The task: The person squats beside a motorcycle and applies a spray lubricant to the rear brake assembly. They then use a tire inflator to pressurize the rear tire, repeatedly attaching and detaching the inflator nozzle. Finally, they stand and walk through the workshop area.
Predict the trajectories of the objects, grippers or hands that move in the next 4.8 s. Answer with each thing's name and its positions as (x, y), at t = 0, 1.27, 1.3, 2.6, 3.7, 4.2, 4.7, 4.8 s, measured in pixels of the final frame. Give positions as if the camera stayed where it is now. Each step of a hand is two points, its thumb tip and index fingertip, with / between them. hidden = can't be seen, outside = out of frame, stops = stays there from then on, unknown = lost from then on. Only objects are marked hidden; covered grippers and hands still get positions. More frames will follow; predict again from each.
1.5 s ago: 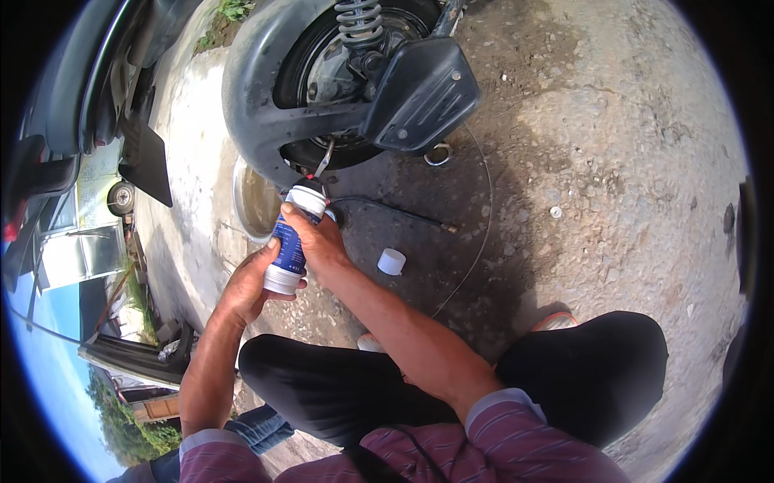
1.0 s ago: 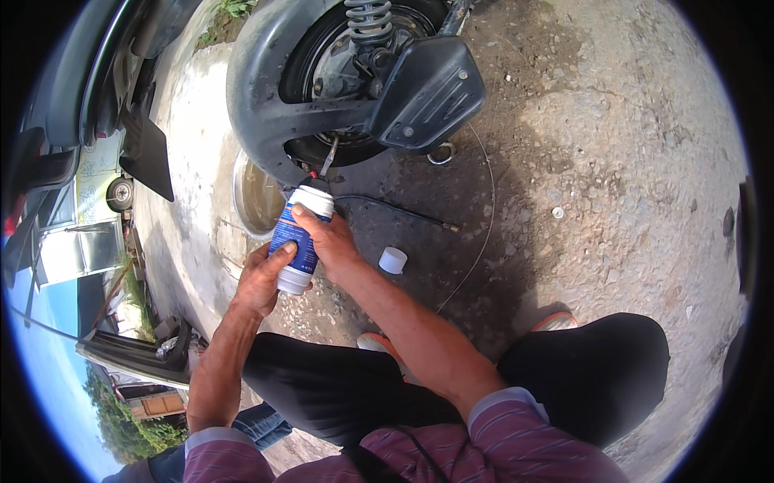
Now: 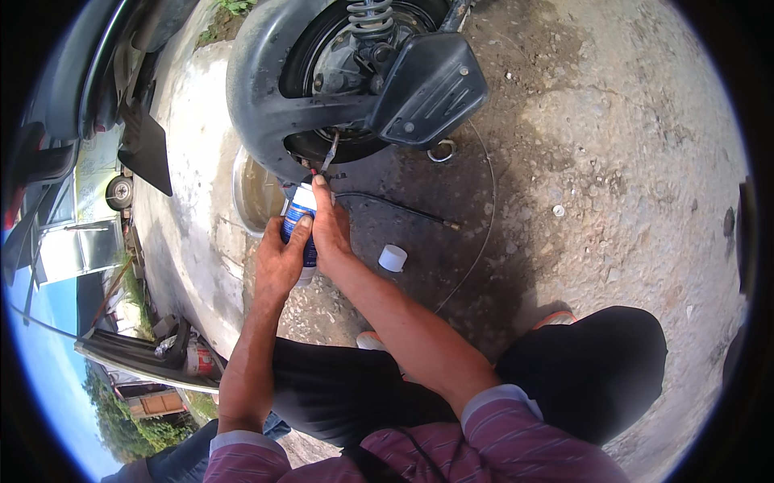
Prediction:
left hand: (305, 222)/(295, 227) (309, 218)/(313, 226) (311, 218)/(314, 226) (274, 212)/(281, 211) (299, 260)/(297, 248) (305, 260)/(306, 245) (299, 230)/(283, 220) (296, 227)/(284, 225)
right hand: (319, 181)/(304, 197) (322, 175)/(310, 199) (321, 175)/(310, 200) (323, 185)/(294, 202) (302, 179)/(291, 204) (312, 180)/(296, 204) (321, 175)/(301, 194) (316, 176)/(299, 198)

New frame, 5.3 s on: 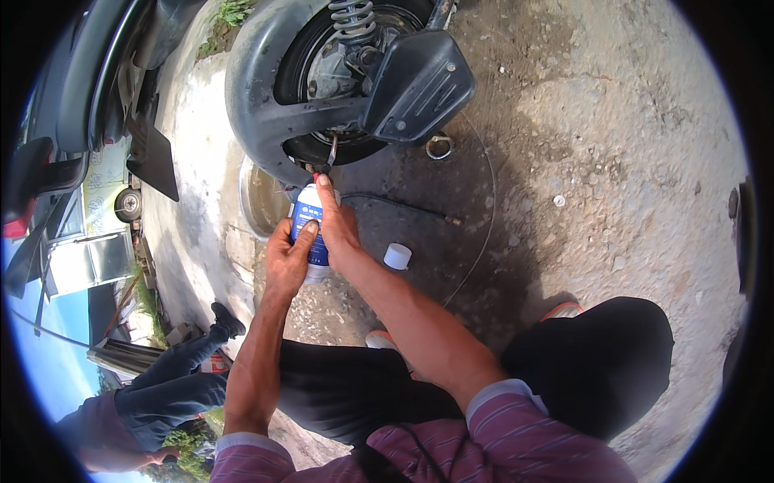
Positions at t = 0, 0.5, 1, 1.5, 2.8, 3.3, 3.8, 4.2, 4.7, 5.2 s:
white bottle with blue label and nozzle tube: (311, 228) (306, 226) (318, 229) (318, 226) (321, 229) (317, 233) (318, 230) (318, 231) (321, 236) (328, 230)
left hand: (309, 224)/(310, 233) (308, 220)/(296, 224) (321, 221)/(321, 225) (322, 220)/(318, 229) (331, 243)/(312, 241) (325, 242)/(320, 234) (327, 239)/(326, 232) (326, 243)/(318, 234) (320, 234)/(331, 233) (338, 241)/(336, 234)

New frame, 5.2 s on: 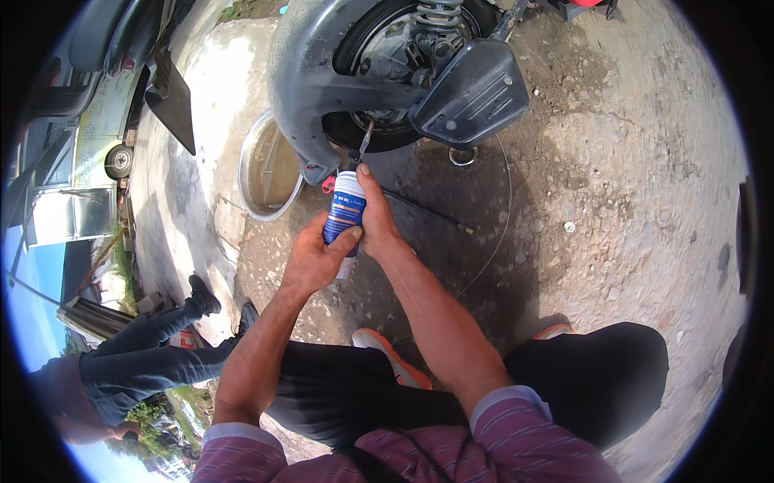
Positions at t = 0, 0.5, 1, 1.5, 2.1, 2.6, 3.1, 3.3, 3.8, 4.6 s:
white bottle with blue label and nozzle tube: (345, 217) (348, 217) (360, 253) (318, 267) (288, 264) hidden hidden hidden hidden hidden
left hand: (354, 231)/(352, 223) (356, 239)/(339, 228) (367, 270)/(356, 246) (319, 285)/(323, 265) (290, 269)/(291, 255) (279, 206)/(281, 203) (348, 225)/(347, 229) (369, 226)/(370, 227) (415, 243)/(417, 240) (441, 254)/(443, 247)
right hand: (362, 167)/(341, 183) (361, 139)/(356, 151) (346, 193)/(349, 203) (362, 189)/(357, 199) (359, 197)/(358, 205) (345, 207)/(347, 218) (371, 188)/(380, 199) (411, 199)/(425, 196) (547, 222)/(542, 221) (509, 209)/(513, 196)

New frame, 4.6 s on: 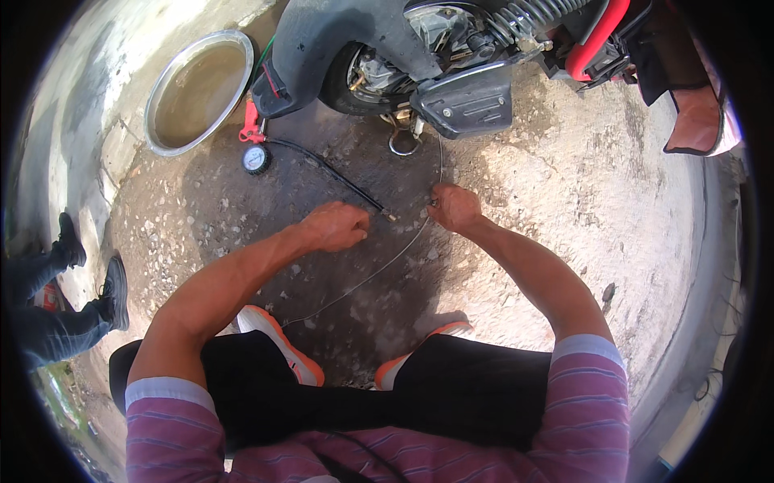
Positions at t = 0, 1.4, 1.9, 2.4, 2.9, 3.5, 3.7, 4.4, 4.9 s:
tiny tire valve core: hidden (340, 170) (327, 163) (313, 157) (301, 151) (359, 127) (362, 124) (351, 99) (356, 98)
left hand: (360, 236)/(361, 229) (334, 167)/(340, 167) (184, 131)/(181, 130) (204, 123)/(205, 124) (291, 160)/(295, 148) (361, 134)/(361, 134) (360, 129)/(360, 132) (348, 100)/(350, 104) (353, 99)/(356, 104)
right hand: (431, 208)/(436, 198) (344, 165)/(348, 161) (342, 216)/(356, 224) (330, 222)/(340, 224) (304, 150)/(303, 161) (362, 120)/(362, 136) (367, 116)/(363, 131) (379, 109)/(376, 121) (378, 110)/(378, 123)

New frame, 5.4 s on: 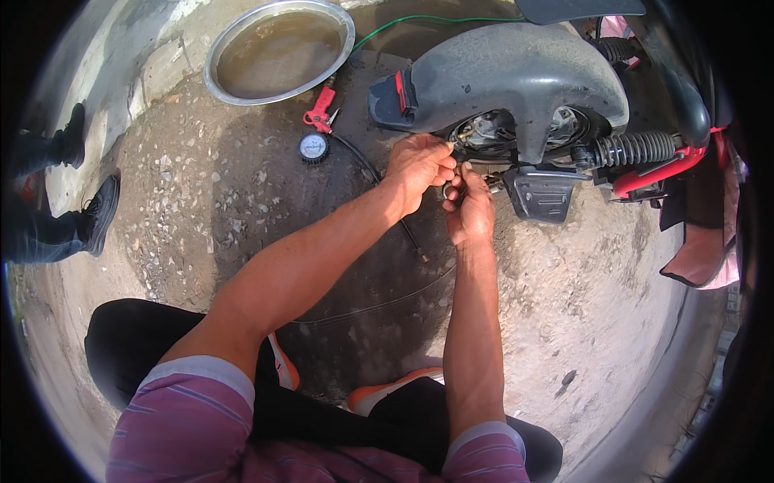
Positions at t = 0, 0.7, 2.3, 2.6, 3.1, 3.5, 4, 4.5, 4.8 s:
red tire inflator with gauge and black hose: (318, 121) (318, 121) (319, 155) (310, 165) stops
tiny tire valve core: (452, 145) (449, 172) hidden hidden hidden hidden hidden hidden hidden
left hand: (451, 144)/(450, 150) (447, 174)/(444, 176) (375, 188)/(358, 188) (328, 160)/(310, 159) (334, 164)/(315, 159) (330, 160)/(310, 159) (328, 159)/(311, 152) stops
right hand: (468, 163)/(463, 173) (469, 166)/(463, 168) (457, 183)/(442, 188) (443, 161)/(429, 176) (430, 153)/(419, 169) (430, 144)/(419, 160) (433, 136)/(419, 152) unknown

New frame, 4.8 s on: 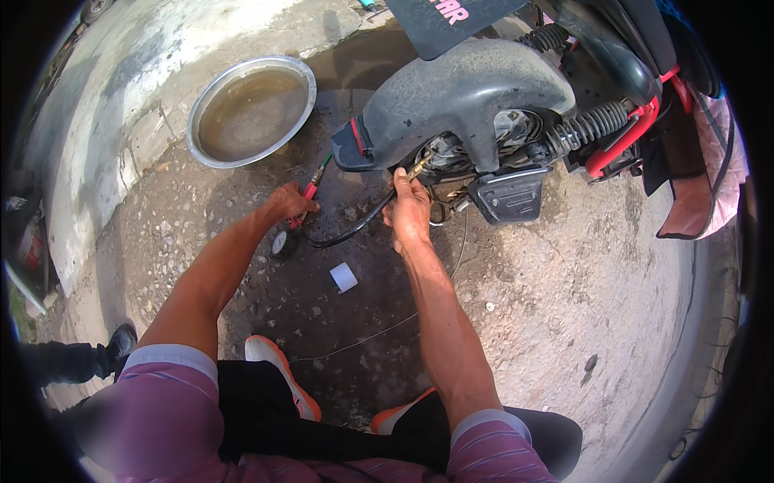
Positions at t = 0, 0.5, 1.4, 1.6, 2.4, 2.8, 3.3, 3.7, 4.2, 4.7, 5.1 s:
small metal valve core tool: hidden hidden hidden hidden (414, 261) (415, 254) (418, 249) (420, 246) (424, 235) (426, 230) (431, 227)
tiny tire valve core: hidden hidden hidden hidden hidden hidden hidden (412, 222) (415, 211) (412, 169) (415, 165)
left hand: (318, 207)/(299, 201) (315, 205)/(298, 202) (310, 207)/(297, 204) (311, 210)/(299, 206) (405, 238)/(407, 235) (410, 248)/(416, 241) (411, 241)/(411, 237) (406, 222)/(403, 217) (412, 211)/(413, 206) (408, 172)/(405, 170) (410, 167)/(407, 167)
right hand: (402, 166)/(392, 185) (400, 167)/(392, 185) (419, 223)/(406, 233) (414, 246)/(407, 264) (437, 216)/(398, 228) (438, 214)/(402, 223) (434, 209)/(405, 214) (422, 213)/(408, 220) (423, 209)/(416, 213) (429, 198)/(423, 204) (434, 198)/(426, 203)

